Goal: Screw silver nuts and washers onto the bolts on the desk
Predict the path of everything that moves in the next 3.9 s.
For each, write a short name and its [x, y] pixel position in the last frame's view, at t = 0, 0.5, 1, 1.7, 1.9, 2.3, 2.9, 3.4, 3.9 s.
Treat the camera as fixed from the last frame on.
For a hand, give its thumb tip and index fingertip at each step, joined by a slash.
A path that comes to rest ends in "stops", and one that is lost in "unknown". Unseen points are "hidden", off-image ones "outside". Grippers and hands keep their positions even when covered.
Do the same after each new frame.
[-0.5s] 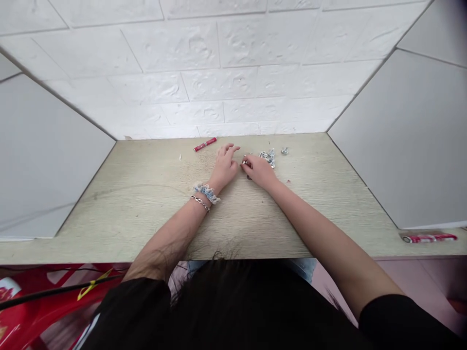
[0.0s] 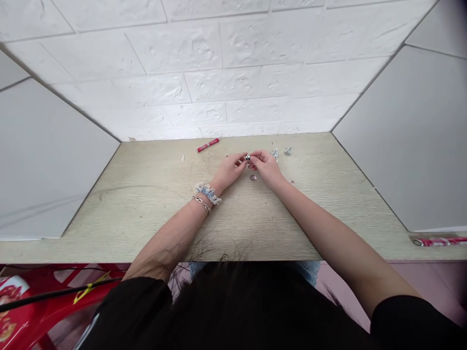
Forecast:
left hand: [245, 163]/[249, 155] [247, 163]/[251, 158] [245, 166]/[250, 160] [246, 167]/[253, 161] [246, 166]/[254, 160] [248, 164]/[248, 170] [245, 166]/[249, 152] [245, 170]/[250, 158] [246, 169]/[251, 156]
right hand: [248, 158]/[251, 157] [247, 158]/[250, 158] [245, 153]/[248, 168] [246, 160]/[247, 167] [246, 160]/[246, 166] [245, 158]/[250, 168] [246, 160]/[247, 164] stops

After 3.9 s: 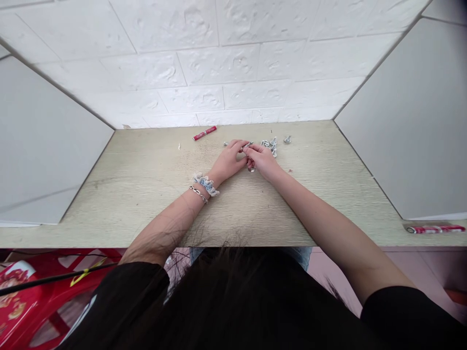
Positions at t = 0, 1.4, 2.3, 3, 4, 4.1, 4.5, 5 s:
right hand: [240, 149]/[242, 154] [242, 149]/[242, 151] [243, 148]/[242, 150] [245, 146]/[244, 150] [246, 147]/[244, 152] [247, 148]/[245, 151] [251, 149]/[251, 149] [248, 150]/[245, 152]

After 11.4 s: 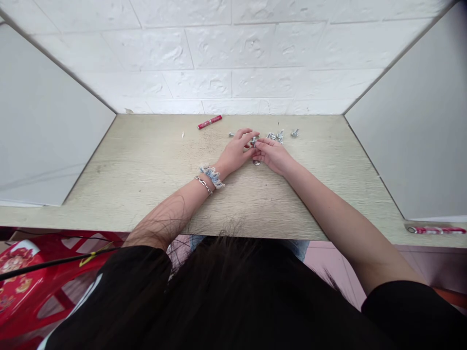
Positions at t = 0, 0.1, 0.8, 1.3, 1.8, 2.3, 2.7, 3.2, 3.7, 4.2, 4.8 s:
left hand: [252, 148]/[259, 136] [252, 149]/[260, 137] [252, 149]/[258, 137] [254, 151]/[263, 139] [251, 148]/[259, 136] [251, 148]/[259, 136] [254, 154]/[266, 142] [252, 148]/[257, 136] [254, 154]/[266, 142] [252, 150]/[261, 137] [252, 152]/[261, 139]
right hand: [249, 143]/[253, 144] [246, 145]/[251, 145] [249, 144]/[251, 144] [244, 147]/[249, 148] [246, 147]/[249, 145] [248, 145]/[253, 145] [244, 152]/[250, 151] [252, 143]/[251, 143] [243, 151]/[249, 148] [245, 146]/[248, 147] [249, 147]/[249, 146]

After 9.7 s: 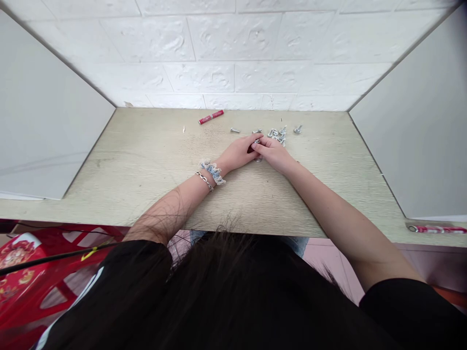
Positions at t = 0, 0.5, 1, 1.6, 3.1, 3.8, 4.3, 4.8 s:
right hand: [249, 146]/[252, 150] [249, 146]/[252, 150] [249, 146]/[252, 150] [248, 147]/[252, 151] [248, 136]/[250, 144] [252, 131]/[253, 140] [248, 137]/[254, 145] [252, 138]/[256, 139]

